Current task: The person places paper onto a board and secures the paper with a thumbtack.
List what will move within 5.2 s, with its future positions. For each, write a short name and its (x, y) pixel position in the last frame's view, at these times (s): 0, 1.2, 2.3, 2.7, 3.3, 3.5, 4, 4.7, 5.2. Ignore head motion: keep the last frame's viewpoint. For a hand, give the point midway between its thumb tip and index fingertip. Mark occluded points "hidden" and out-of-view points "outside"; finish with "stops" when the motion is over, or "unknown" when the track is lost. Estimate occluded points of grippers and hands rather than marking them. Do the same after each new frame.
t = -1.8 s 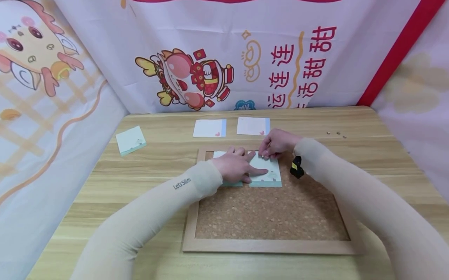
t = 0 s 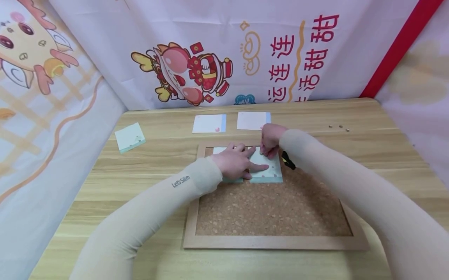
right hand: (258, 150) (258, 147) (272, 140) (309, 139) (323, 156) (323, 158) stops

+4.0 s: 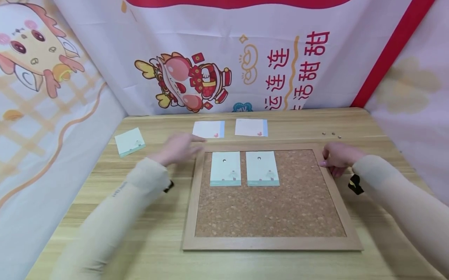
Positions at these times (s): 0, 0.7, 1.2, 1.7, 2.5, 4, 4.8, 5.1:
green note paper: (130, 142) (130, 142) (136, 139) (133, 142) (171, 119) (284, 178) (300, 163) (301, 162)
left hand: (202, 144) (112, 148) (130, 142) (120, 143) (163, 116) (269, 179) (286, 161) (285, 159)

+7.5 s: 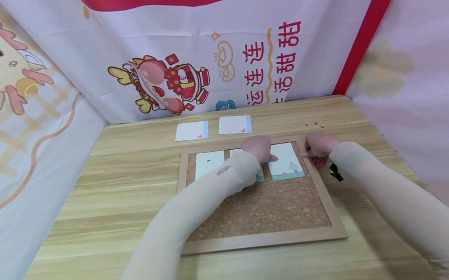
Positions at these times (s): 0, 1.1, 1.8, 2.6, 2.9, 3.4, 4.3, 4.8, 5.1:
metal thumbtack: (307, 124) (307, 124) (304, 124) (302, 120) (303, 124) (303, 129) (264, 158) (268, 184) (266, 182)
left hand: (268, 158) (278, 168) (278, 171) (277, 172) (277, 172) (276, 171) (273, 172) (280, 172) (277, 172)
right hand: (302, 155) (306, 138) (302, 125) (300, 122) (300, 128) (300, 132) (270, 163) (270, 189) (271, 186)

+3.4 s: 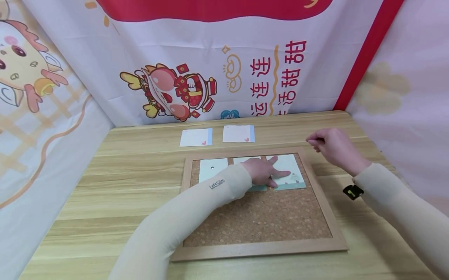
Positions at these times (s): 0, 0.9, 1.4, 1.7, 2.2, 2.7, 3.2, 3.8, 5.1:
metal thumbtack: (307, 140) (277, 165) (282, 189) (280, 187) (293, 145) (283, 154) (280, 158) hidden hidden
right hand: (304, 143) (281, 171) (281, 195) (282, 192) (288, 146) (280, 155) (279, 158) stops

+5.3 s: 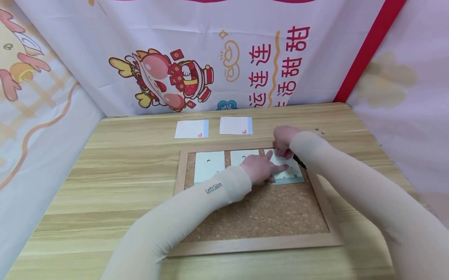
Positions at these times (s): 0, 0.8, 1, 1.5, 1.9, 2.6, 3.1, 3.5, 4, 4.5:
left hand: (279, 174) (279, 174) (279, 174) (279, 174) (277, 176) (185, 132) (160, 131) (177, 125) (185, 127) (180, 129)
right hand: (275, 152) (276, 154) (280, 150) (300, 148) (300, 156) stops

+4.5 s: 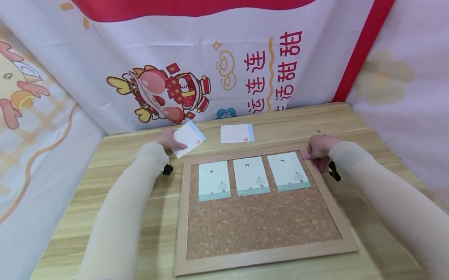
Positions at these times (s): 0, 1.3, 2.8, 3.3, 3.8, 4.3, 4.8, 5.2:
white note paper with blue edge: (187, 139) (152, 170) (207, 211) (213, 222) stops
left hand: (180, 140) (169, 167) (192, 198) (197, 212) (196, 214) (197, 215) (202, 208) (202, 226)

